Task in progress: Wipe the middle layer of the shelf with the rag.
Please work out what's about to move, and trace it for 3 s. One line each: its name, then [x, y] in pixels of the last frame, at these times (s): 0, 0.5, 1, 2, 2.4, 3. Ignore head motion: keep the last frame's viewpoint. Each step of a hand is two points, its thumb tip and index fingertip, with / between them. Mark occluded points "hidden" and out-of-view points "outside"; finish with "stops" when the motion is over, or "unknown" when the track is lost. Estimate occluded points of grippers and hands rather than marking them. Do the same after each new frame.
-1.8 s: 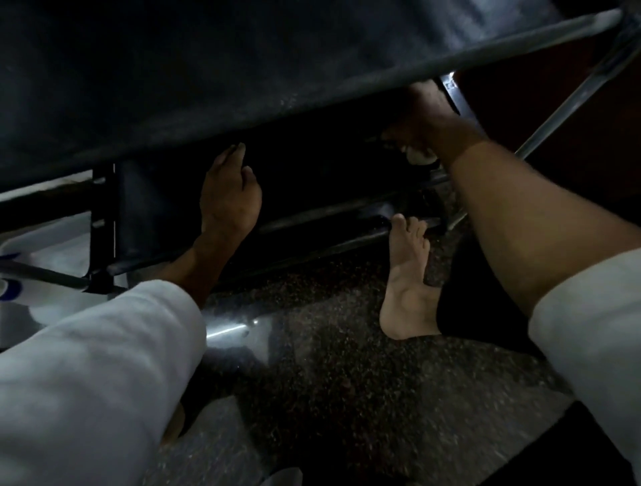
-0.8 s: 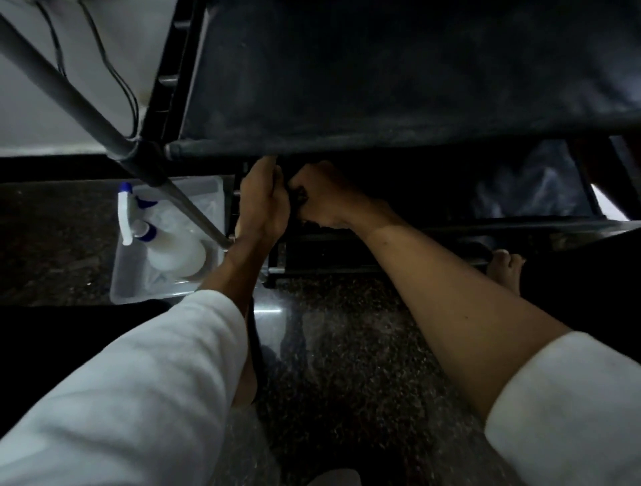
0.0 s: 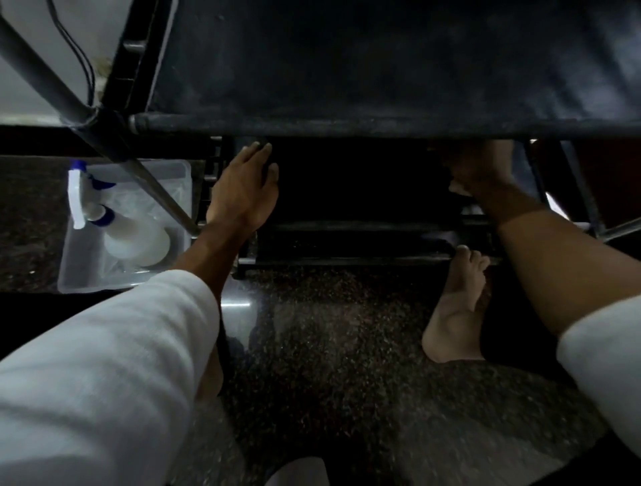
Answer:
checkered beige rag: [457, 184] [363, 177] [375, 185] [308, 244] [292, 251] [302, 246]
left hand: [273, 163]/[266, 142] [272, 171]/[271, 153] [282, 226]/[282, 192] [283, 266]/[278, 237] stops
right hand: [434, 149]/[446, 149] [366, 183]/[367, 176] [369, 166]/[366, 159] [303, 248]/[300, 233] [283, 246]/[289, 248] [290, 248]/[295, 250]

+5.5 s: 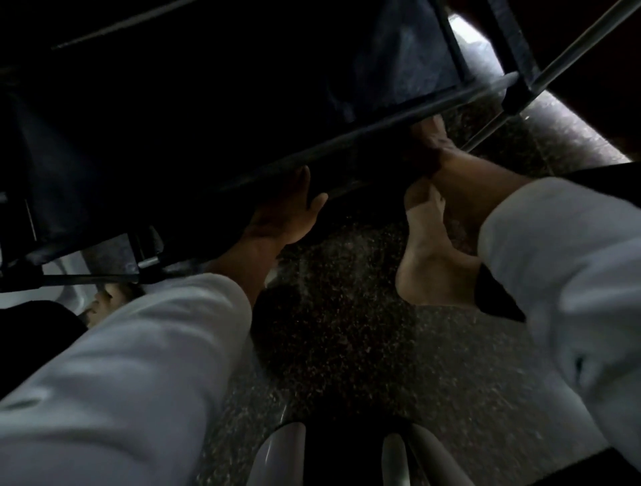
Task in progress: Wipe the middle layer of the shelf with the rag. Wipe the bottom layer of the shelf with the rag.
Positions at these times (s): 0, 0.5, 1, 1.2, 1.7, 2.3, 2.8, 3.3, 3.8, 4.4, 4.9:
checkered beige rag: hidden hidden [371, 184] [357, 198] [378, 211] hidden hidden hidden hidden hidden hidden

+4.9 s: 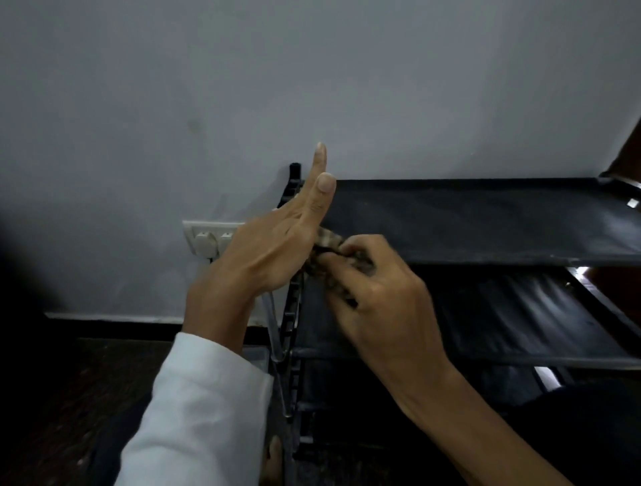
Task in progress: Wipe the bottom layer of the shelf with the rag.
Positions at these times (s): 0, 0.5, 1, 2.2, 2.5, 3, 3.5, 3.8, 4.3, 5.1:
checkered beige rag: [339, 261] [390, 259] [467, 260] [409, 259] [403, 261] [450, 265] [420, 264] [528, 273] [507, 283] [530, 272]
left hand: [323, 175]/[324, 134] [376, 168]/[378, 149] [378, 199]/[377, 185] [364, 198]/[357, 169] [367, 197]/[360, 174] [371, 197]/[368, 176] [357, 191]/[353, 166] [369, 189]/[360, 169] [435, 185]/[431, 178] [418, 193]/[416, 176]
right hand: [328, 278]/[328, 258] [375, 262]/[383, 234] [468, 253]/[474, 239] [413, 271]/[416, 242] [395, 268]/[403, 241] [453, 270]/[461, 239] [424, 267]/[421, 238] [524, 265]/[533, 237] [497, 260]/[494, 242] [538, 286]/[527, 248]

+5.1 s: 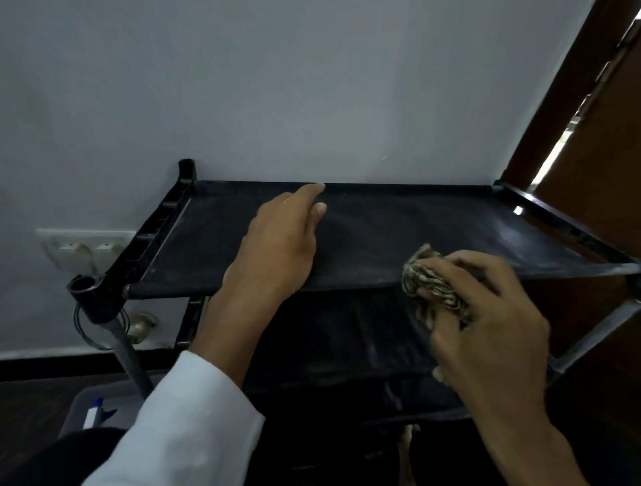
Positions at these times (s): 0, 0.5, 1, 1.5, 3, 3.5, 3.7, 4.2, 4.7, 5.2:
checkered beige rag: [433, 289] [340, 285] [519, 305] [434, 300] [434, 374] [431, 349] [413, 338] [421, 333] [474, 351] [442, 287]
left hand: [320, 202]/[320, 182] [311, 193]/[313, 168] [360, 197]/[357, 186] [377, 199]/[372, 182] [390, 184]/[390, 179] [445, 398]/[433, 332] [423, 354]/[424, 328] [430, 336]/[436, 333] [465, 329]/[434, 330] [339, 219]/[327, 198]
right hand: [440, 303]/[429, 264] [355, 297]/[330, 261] [507, 295]/[518, 262] [446, 284]/[448, 270] [446, 329]/[448, 314] [450, 345]/[451, 317] [449, 327]/[427, 321] [425, 357]/[437, 308] [463, 355]/[481, 327] [432, 298]/[456, 250]

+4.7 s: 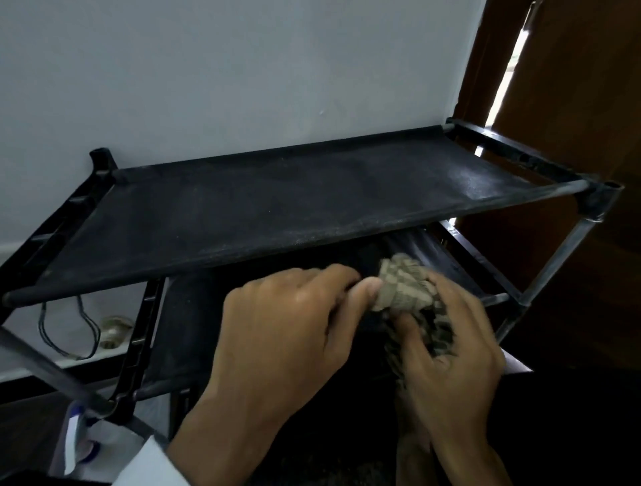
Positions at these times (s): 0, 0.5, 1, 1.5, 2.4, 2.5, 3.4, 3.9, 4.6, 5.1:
checkered beige rag: [413, 299] [362, 236] [266, 251] [279, 251] [453, 219] [429, 218] [577, 203] [592, 229] [484, 223] [544, 203]
left hand: [379, 277]/[361, 284] [239, 181]/[241, 162] [209, 173]/[220, 163] [213, 170]/[224, 168] [383, 161]/[376, 160] [375, 154]/[368, 151] [385, 161]/[375, 158] [386, 158]/[372, 158] [376, 163]/[371, 162] [364, 159]/[358, 172]
right hand: [401, 305]/[420, 273] [354, 250]/[370, 193] [242, 252]/[254, 216] [270, 252]/[279, 219] [430, 215]/[436, 186] [411, 224]/[417, 188] [564, 200]/[577, 169] [564, 222]/[575, 191] [473, 192]/[472, 172] [533, 182]/[529, 162]

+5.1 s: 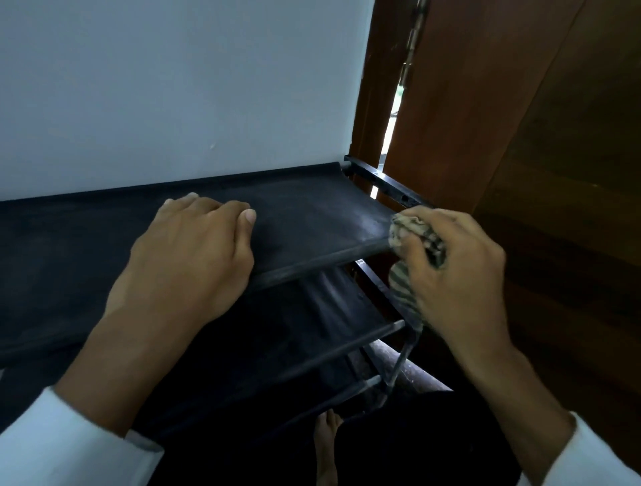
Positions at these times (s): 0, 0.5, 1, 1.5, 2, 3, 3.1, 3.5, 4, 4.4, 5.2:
checkered beige rag: [415, 251] [289, 301] [408, 287] outside outside outside outside outside outside outside outside
left hand: [242, 210]/[244, 219] [227, 203]/[227, 212] [242, 211]/[245, 189] [23, 454]/[48, 434] outside/[51, 466] [45, 484]/[72, 480] [49, 476]/[76, 472] outside/[107, 477] outside outside outside
right hand: [404, 231]/[401, 212] [268, 275]/[269, 244] [400, 245]/[402, 226] [212, 432]/[201, 402] outside outside outside/[122, 479] outside/[138, 430] outside outside outside/[178, 448]

